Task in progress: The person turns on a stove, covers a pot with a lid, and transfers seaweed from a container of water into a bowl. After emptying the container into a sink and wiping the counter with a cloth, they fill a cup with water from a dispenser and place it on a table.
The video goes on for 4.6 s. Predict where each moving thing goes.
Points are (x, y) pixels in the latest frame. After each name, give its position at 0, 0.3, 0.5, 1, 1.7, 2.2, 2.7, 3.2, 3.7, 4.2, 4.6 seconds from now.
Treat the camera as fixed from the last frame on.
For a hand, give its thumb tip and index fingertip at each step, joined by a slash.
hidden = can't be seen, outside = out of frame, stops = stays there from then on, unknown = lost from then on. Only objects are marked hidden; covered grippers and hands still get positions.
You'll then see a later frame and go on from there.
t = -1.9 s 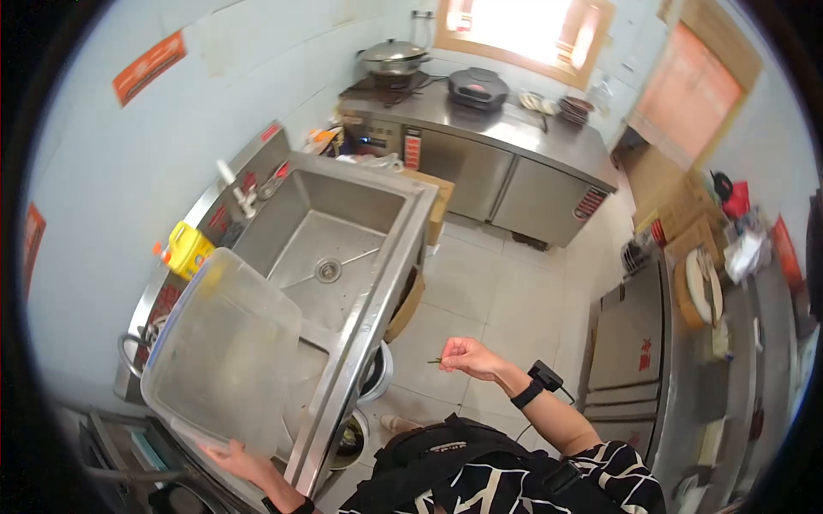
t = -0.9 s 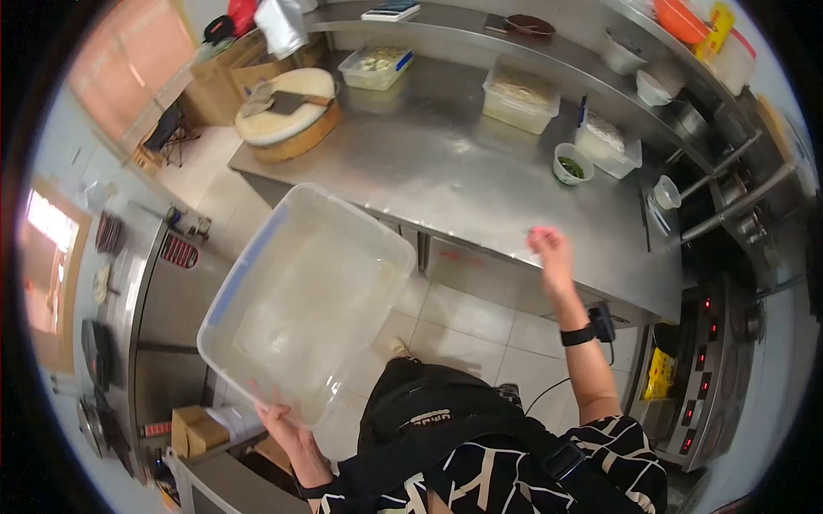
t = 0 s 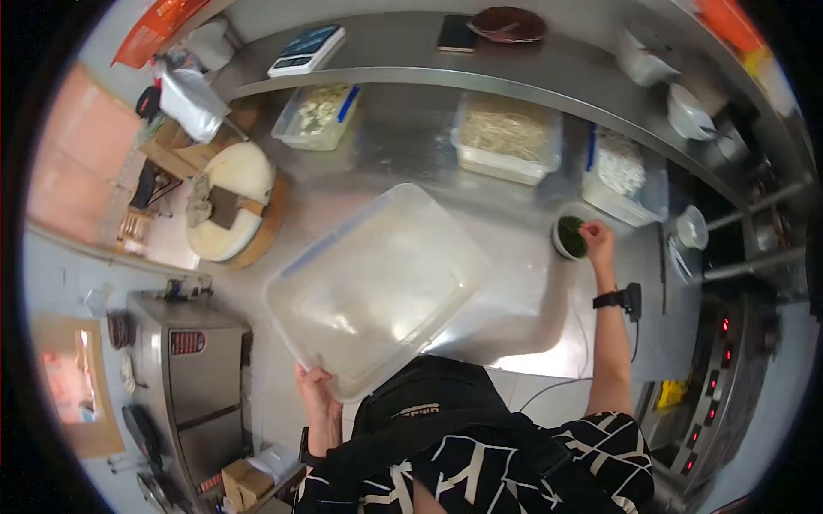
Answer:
large clear plastic bin with blue clip: (375, 290) (382, 270) (378, 252) (400, 244) (367, 235) (374, 167) (393, 122) stops
small round plastic tub of greens: (575, 233) (575, 233) (572, 239) (543, 232) (531, 247) (529, 257) (456, 162) (400, 118) stops
left hand: (325, 376)/(306, 343) (324, 349)/(307, 316) (322, 314)/(312, 292) (356, 308)/(369, 314) (346, 306)/(359, 306) (358, 220)/(364, 224) (384, 149)/(374, 152) (367, 251)/(372, 246) (406, 269)/(413, 265) (392, 298)/(397, 293) (386, 302)/(392, 298)
right hand: (582, 230)/(585, 226) (597, 227)/(605, 218) (590, 251)/(593, 252) (568, 255)/(562, 257) (552, 270)/(548, 273) (551, 279)/(547, 285) (476, 172)/(475, 178) (421, 156)/(419, 152) (510, 246)/(511, 239) (527, 160)/(543, 174) (443, 168)/(441, 172)

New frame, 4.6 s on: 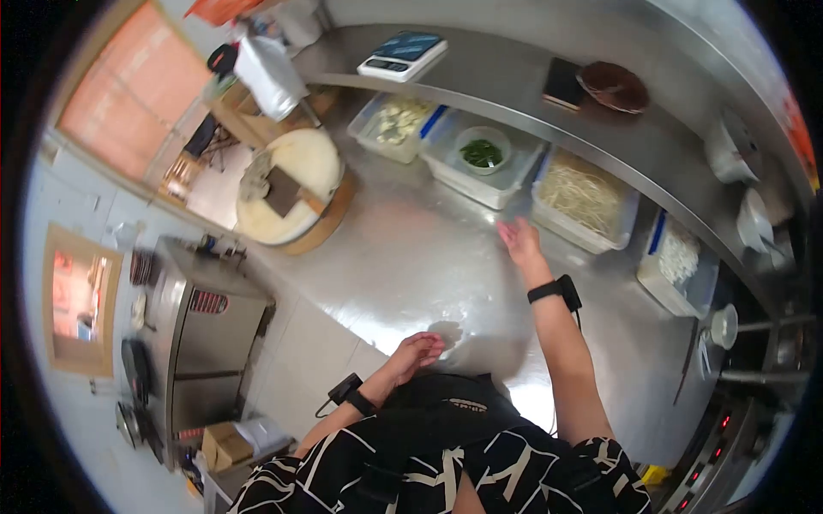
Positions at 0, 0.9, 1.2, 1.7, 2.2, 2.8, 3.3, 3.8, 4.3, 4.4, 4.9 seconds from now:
gray-brown cleaning cloth: (256, 176) (256, 176) (259, 172) (240, 194) (369, 308) (579, 379) (601, 277) (619, 249) (619, 249) hidden hidden
left hand: (430, 340)/(436, 337) (302, 261)/(297, 248) (249, 185)/(239, 175) (233, 207)/(230, 199) (337, 331)/(343, 321) (384, 330)/(390, 325) (411, 332)/(417, 324) (428, 349)/(433, 340) (395, 379)/(401, 371) (380, 386)/(387, 378) (283, 428)/(290, 423)
right hand: (517, 218)/(513, 220) (484, 334)/(482, 331) (463, 340)/(461, 336) (421, 299)/(419, 295) (378, 287)/(374, 278) (570, 394)/(584, 392) (625, 280)/(626, 285) (481, 342)/(478, 337) (437, 391)/(434, 390) (421, 394)/(417, 391) (216, 388)/(211, 387)

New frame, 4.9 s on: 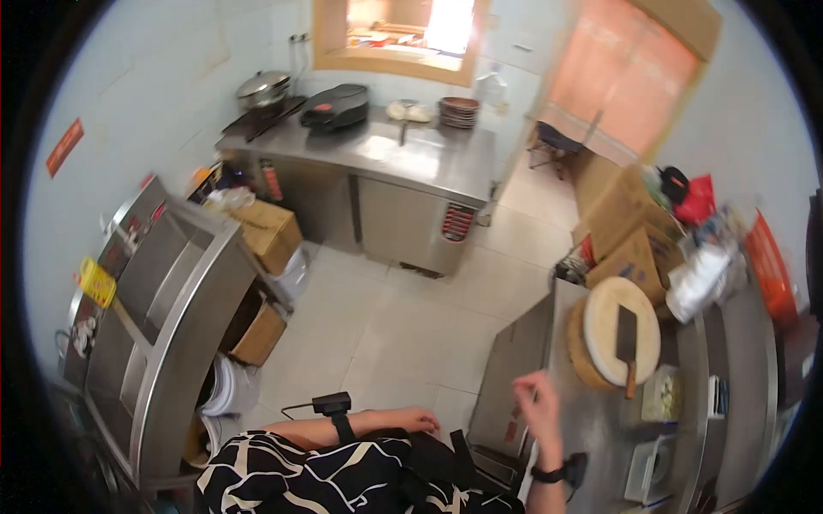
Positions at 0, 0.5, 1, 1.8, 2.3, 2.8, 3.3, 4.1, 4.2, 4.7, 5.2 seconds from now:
metal spatula with black handle: (404, 123) (404, 123) (404, 123) (404, 123) (405, 117) (250, 137) (141, 338) hidden hidden hidden hidden
left hand: (432, 432)/(435, 434) (352, 326)/(362, 324) (325, 281)/(331, 279) (292, 188)/(294, 188) (301, 164)/(305, 167) (251, 223)/(254, 220) (177, 412)/(179, 412) outside outside unknown
right hand: (519, 393)/(520, 386) (325, 126)/(338, 127) (310, 167)/(301, 157) (334, 158)/(332, 157) (396, 137)/(404, 132) (287, 141)/(277, 151) (185, 292)/(181, 311) unknown

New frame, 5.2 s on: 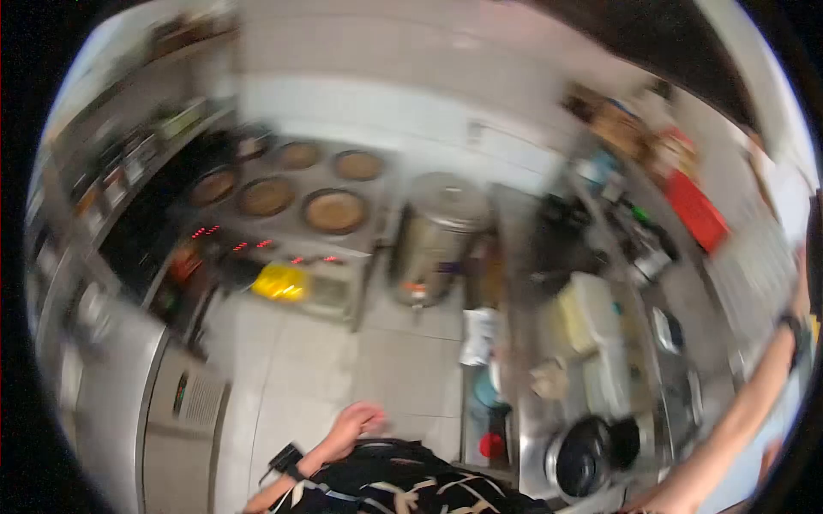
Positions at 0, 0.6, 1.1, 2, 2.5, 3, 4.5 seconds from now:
left hand: (372, 411)/(380, 411) (308, 436)/(315, 431) outside unknown

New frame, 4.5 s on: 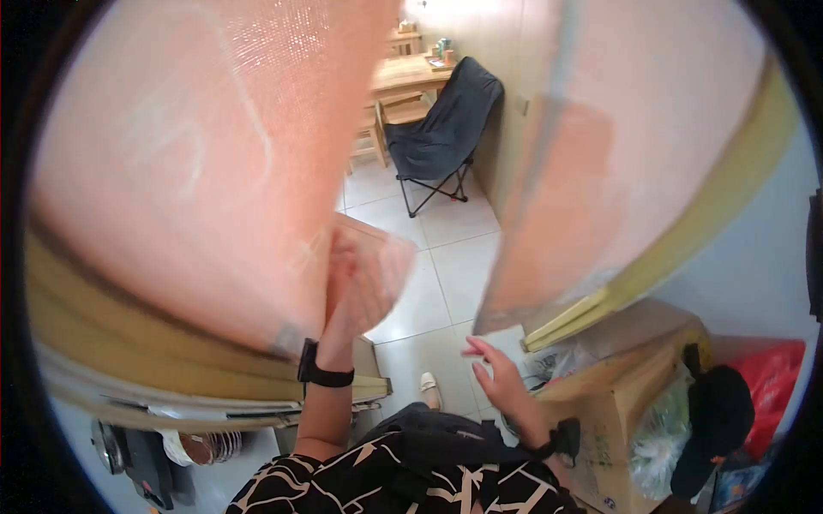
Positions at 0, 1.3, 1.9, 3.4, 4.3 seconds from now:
clear cup with orange base: hidden (374, 19) (427, 41) (339, 41) (242, 83)
round orange cup lid: hidden (375, 16) (431, 38) (340, 35) (281, 61)
left hand: (353, 265)/(365, 254) (308, 114)/(310, 117) (333, 80)/(335, 82) (347, 55)/(347, 58) (254, 92)/(247, 94)
right hand: (483, 365)/(480, 337) (366, 42)/(363, 39) (437, 42)/(438, 41) (344, 52)/(343, 53) (253, 93)/(252, 94)

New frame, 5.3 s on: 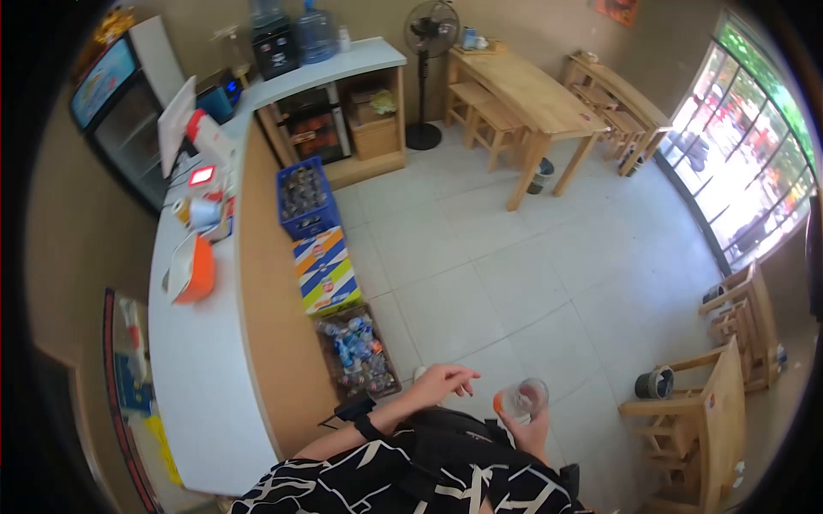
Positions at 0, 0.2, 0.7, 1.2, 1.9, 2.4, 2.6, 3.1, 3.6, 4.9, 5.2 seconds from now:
clear cup with orange base: (521, 401) (515, 274) (435, 96) (343, 55) (345, 22) (303, 17) (288, 30) (273, 49) stops
black water dispenser door with panda: (278, 57) (278, 57) (278, 57) (278, 57) (287, 45) (278, 47) (271, 49) (253, 45) stops
left hand: (469, 379)/(477, 376) (464, 262)/(472, 276) (386, 122)/(391, 122) (315, 80)/(317, 81) (301, 35)/(303, 39) (288, 48)/(295, 45) (284, 59)/(287, 57) (276, 52)/(268, 48) (269, 55)/(267, 47) stops
right hand: (501, 412)/(527, 388) (501, 309)/(520, 285) (436, 132)/(439, 119) (350, 79)/(353, 72) (339, 43)/(343, 34) (309, 32)/(310, 26) (294, 41)/(296, 38) (274, 61)/(277, 57) stops

